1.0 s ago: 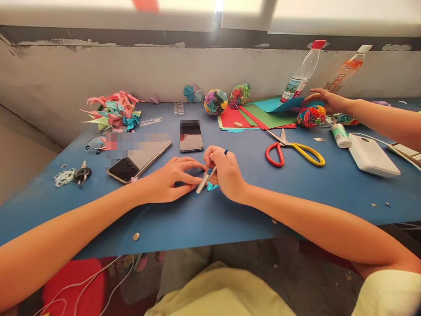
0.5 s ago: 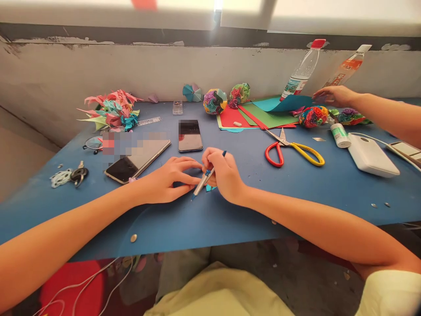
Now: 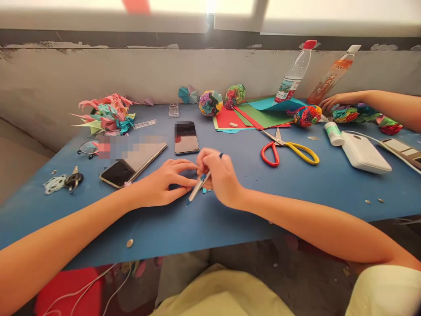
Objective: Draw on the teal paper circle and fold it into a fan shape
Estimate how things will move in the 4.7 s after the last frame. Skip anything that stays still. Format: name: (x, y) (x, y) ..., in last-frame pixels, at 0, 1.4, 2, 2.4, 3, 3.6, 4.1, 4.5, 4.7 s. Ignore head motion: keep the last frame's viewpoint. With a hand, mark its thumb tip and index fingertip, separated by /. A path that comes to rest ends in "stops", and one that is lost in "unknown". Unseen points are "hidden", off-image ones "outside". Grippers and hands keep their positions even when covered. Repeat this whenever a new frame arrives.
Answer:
blue and silver drawing compass with white pencil: (205, 178) (203, 176) (210, 172) (206, 174) (206, 177) (212, 172) (207, 176) (216, 166) (233, 140)
folded teal paper circle: (206, 189) (206, 188) (208, 186) (207, 186) (206, 186) (207, 185) (206, 186) (210, 185) (213, 179)
left hand: (189, 187)/(199, 193) (190, 186)/(201, 192) (190, 188)/(205, 192) (189, 189)/(205, 192) (190, 189)/(206, 191) (189, 190)/(207, 193) (189, 190)/(207, 190) (195, 184)/(209, 186) (206, 181)/(218, 175)
right hand: (206, 156)/(211, 163) (203, 157)/(207, 164) (204, 160)/(208, 167) (205, 160)/(209, 166) (206, 160)/(209, 168) (208, 158)/(211, 166) (207, 159)/(211, 165) (215, 147)/(219, 153) (233, 114)/(238, 134)

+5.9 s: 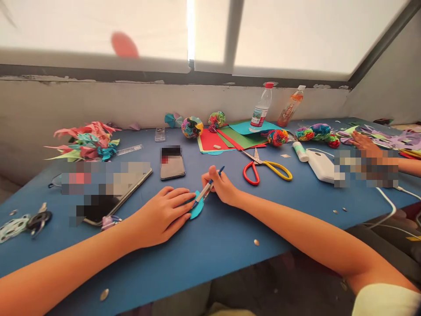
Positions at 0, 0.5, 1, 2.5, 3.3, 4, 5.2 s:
blue and silver drawing compass with white pencil: (209, 184) (207, 167) (208, 164) (201, 170) (206, 171) (201, 170) (202, 173)
right hand: (205, 163)/(206, 191) (192, 166)/(204, 184) (190, 170)/(200, 188) (190, 173)/(199, 190) (191, 174)/(201, 191) stops

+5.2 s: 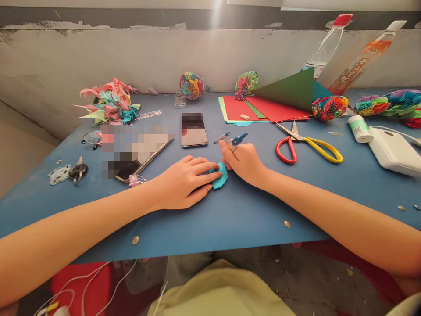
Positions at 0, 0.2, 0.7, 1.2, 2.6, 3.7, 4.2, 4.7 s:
blue and silver drawing compass with white pencil: (233, 141) (233, 143) (242, 141) (232, 142) (235, 146) (234, 143) (243, 141) (234, 146)

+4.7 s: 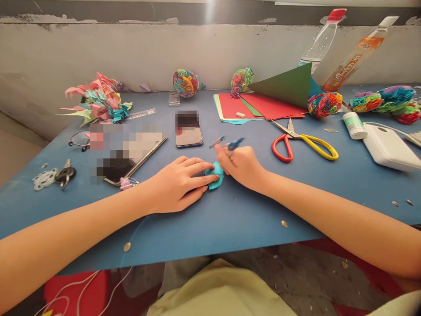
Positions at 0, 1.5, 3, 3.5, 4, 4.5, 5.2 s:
blue and silver drawing compass with white pencil: (230, 145) (233, 144) (229, 145) (238, 146) (229, 147) (233, 145) (233, 144)

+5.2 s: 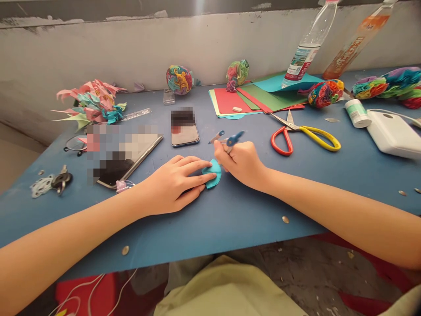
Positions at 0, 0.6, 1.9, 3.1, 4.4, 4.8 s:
blue and silver drawing compass with white pencil: (228, 140) (226, 142) (235, 136) (223, 143) (243, 143) (244, 164)
right hand: (215, 145)/(224, 165) (215, 146)/(227, 167) (217, 142)/(228, 165) (214, 148)/(227, 168) (224, 148)/(221, 155) (229, 160)/(234, 168)

